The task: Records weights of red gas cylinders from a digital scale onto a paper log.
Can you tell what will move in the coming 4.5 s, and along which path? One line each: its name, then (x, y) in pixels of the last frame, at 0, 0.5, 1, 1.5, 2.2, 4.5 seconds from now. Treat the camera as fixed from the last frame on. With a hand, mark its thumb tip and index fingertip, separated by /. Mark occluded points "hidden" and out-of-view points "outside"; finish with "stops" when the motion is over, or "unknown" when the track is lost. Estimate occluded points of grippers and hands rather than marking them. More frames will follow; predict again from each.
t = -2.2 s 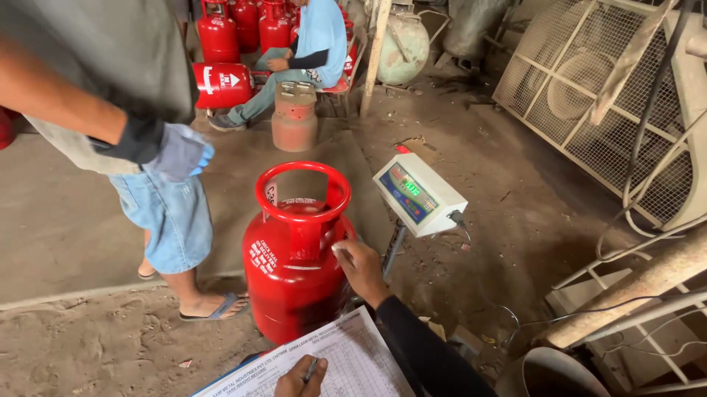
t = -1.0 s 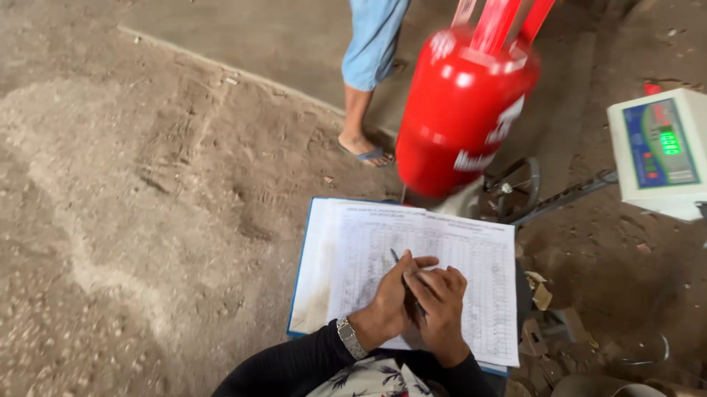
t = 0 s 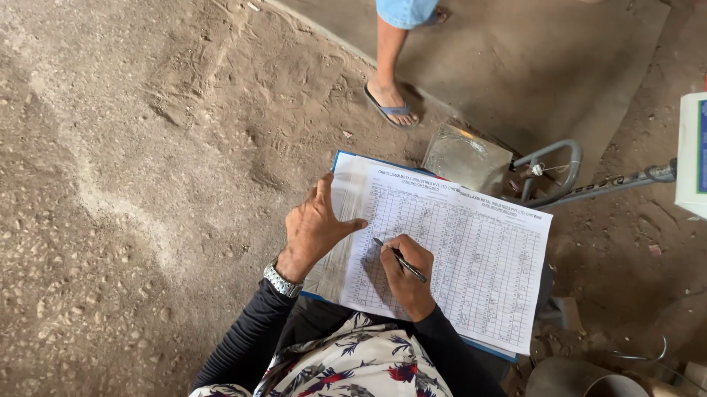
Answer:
black and yellow pen: (402, 261) (405, 261) (404, 260) (420, 266) (413, 226) (467, 232)
paper log in blue folder: (426, 254) (428, 252) (428, 252) (427, 261) (412, 226) (412, 226)
left hand: (366, 229)/(326, 173) (365, 226)/(327, 173) (366, 227)/(327, 175) (361, 230)/(324, 172) (432, 209)/(445, 212) (469, 240)/(459, 234)
right hand: (385, 246)/(386, 250) (387, 244)/(389, 252) (389, 243)/(391, 252) (401, 250)/(400, 258) (430, 238)/(441, 223) (478, 209)/(482, 205)

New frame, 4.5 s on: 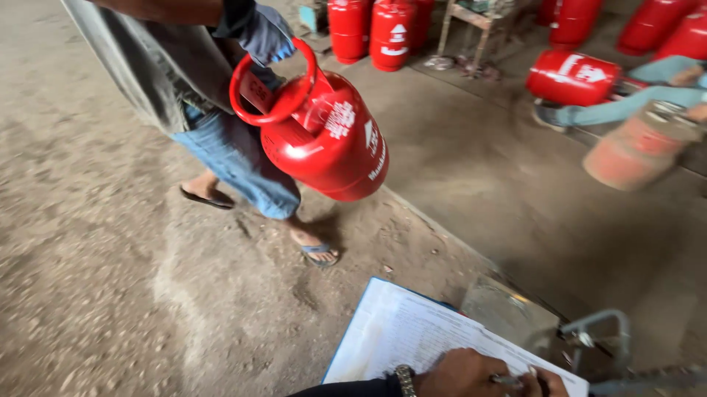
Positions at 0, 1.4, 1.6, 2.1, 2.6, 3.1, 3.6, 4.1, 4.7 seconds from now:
black and yellow pen: (506, 380) (525, 365) (523, 365) (521, 362) (519, 360) (519, 361) (519, 359) (527, 364) (471, 338)
left hand: (508, 389)/(498, 381) (554, 235)/(549, 222) (589, 228)/(581, 216) (600, 226)/(589, 213) (593, 230)/(596, 215) (584, 233)/(590, 215) (586, 231)/(591, 214) (509, 295)/(512, 308) (486, 341)/(478, 343)
right hand: (528, 372)/(533, 368) (514, 355)/(508, 357) (513, 353)/(510, 353) (510, 351)/(506, 351) (510, 349)/(510, 342) (509, 350)/(508, 342) (510, 348)/(508, 341) (525, 356)/(520, 345) (610, 276)/(614, 273)

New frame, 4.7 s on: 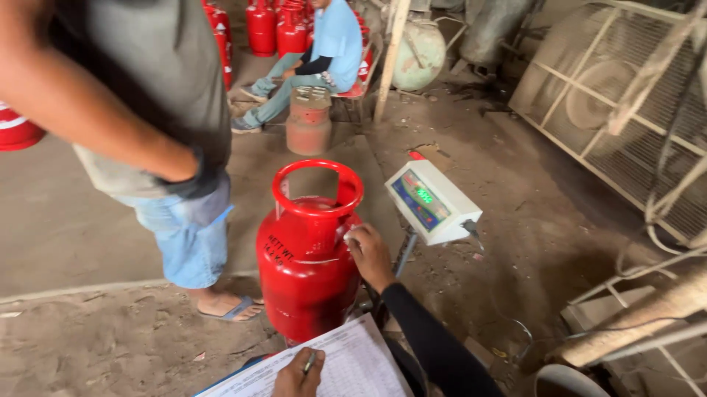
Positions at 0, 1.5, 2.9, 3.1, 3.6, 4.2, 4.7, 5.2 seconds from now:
black and yellow pen: (308, 363) outside outside outside outside outside outside outside
left hand: (319, 355)/(317, 360) outside outside/(331, 391) outside/(330, 391) outside/(330, 391) outside/(330, 391) outside/(330, 391) outside
right hand: (348, 241)/(349, 237) outside outside outside outside outside outside outside

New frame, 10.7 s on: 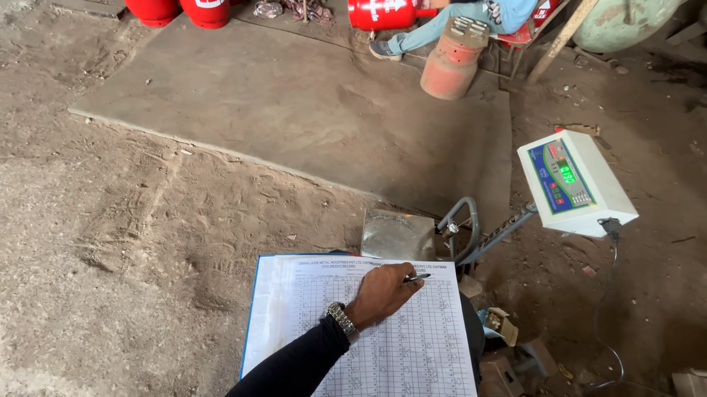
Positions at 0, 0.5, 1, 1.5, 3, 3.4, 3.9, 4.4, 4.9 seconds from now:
black and yellow pen: (413, 278) (406, 275) (402, 271) (378, 247) (382, 254) (379, 254) (381, 256) (384, 262) (386, 265)
left hand: (423, 283)/(410, 283) (417, 280)/(409, 277) (413, 273)/(402, 280) (392, 243)/(398, 254) (395, 249)/(402, 251) (392, 252)/(396, 253) (394, 253)/(397, 260) (402, 262)/(400, 274) (404, 266)/(402, 275)

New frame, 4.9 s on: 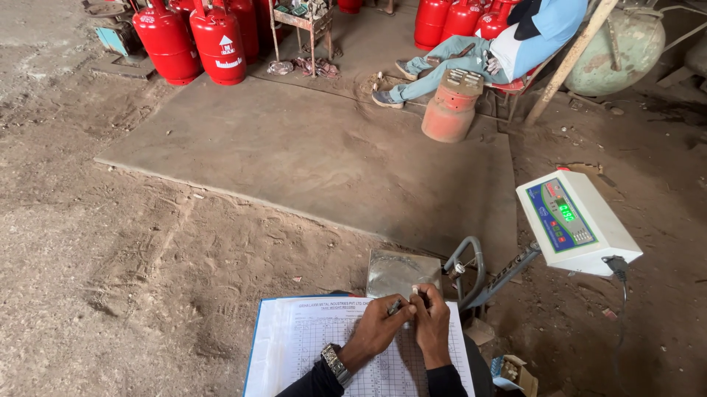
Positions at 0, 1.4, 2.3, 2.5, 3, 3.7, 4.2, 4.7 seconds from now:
black and yellow pen: (394, 307) (397, 304) (396, 304) (384, 308) (378, 387) outside outside outside
left hand: (412, 308)/(411, 318) (411, 301)/(412, 312) (413, 303)/(413, 317) (402, 303)/(407, 316) (376, 352)/(409, 356) (366, 385)/(373, 392) (307, 356)/(299, 341) (310, 360)/(295, 337)
right hand: (413, 293)/(413, 292) (416, 295)/(415, 291) (417, 292)/(416, 290) (419, 294)/(419, 294) outside/(391, 380) outside outside outside

